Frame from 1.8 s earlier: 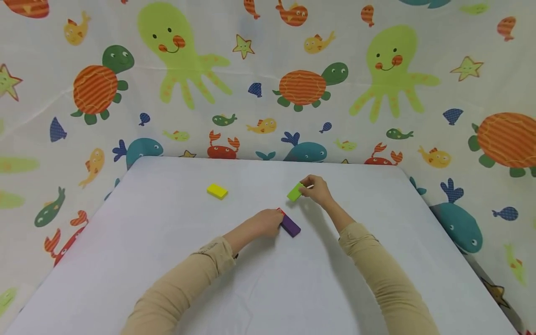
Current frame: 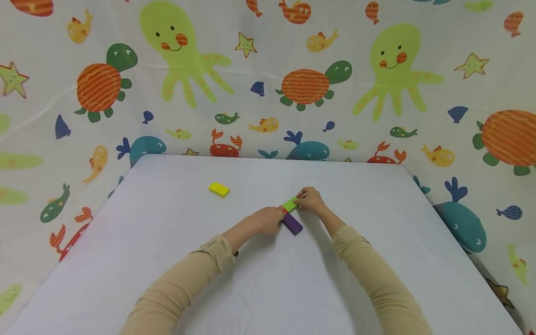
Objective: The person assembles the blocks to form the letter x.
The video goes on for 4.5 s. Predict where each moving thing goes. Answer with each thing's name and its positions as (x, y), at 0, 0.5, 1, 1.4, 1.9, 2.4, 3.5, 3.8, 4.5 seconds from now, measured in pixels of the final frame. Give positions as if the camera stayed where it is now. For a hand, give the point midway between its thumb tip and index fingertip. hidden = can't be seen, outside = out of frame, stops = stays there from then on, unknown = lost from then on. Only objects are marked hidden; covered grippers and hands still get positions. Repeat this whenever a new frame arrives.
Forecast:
left hand: (273, 227) (273, 226) (275, 224) (275, 220) (277, 217) (281, 206) (246, 190) (239, 190) (220, 192)
right hand: (290, 201) (291, 201) (292, 202) (288, 201) (290, 201) (291, 195) (288, 200) (286, 206) (279, 218)

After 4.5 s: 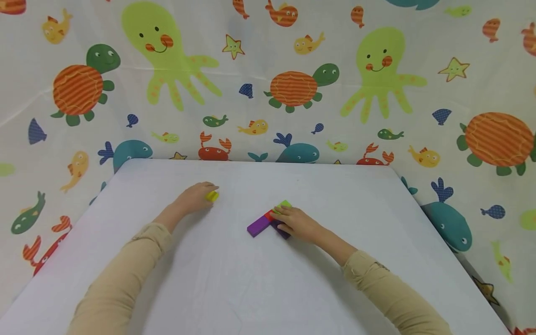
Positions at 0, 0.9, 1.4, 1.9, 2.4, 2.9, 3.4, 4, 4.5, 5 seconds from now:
yellow block: (212, 196) (210, 194) (211, 195) (214, 194) (223, 193) (233, 192) (241, 192) (254, 199) (260, 202) (263, 206)

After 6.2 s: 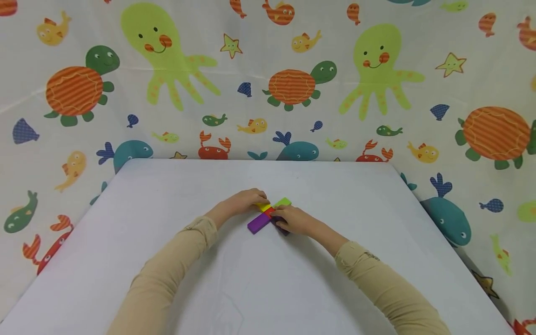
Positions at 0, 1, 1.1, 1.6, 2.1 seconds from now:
right hand: (269, 221) (268, 220) (268, 220) (266, 216) (273, 208)

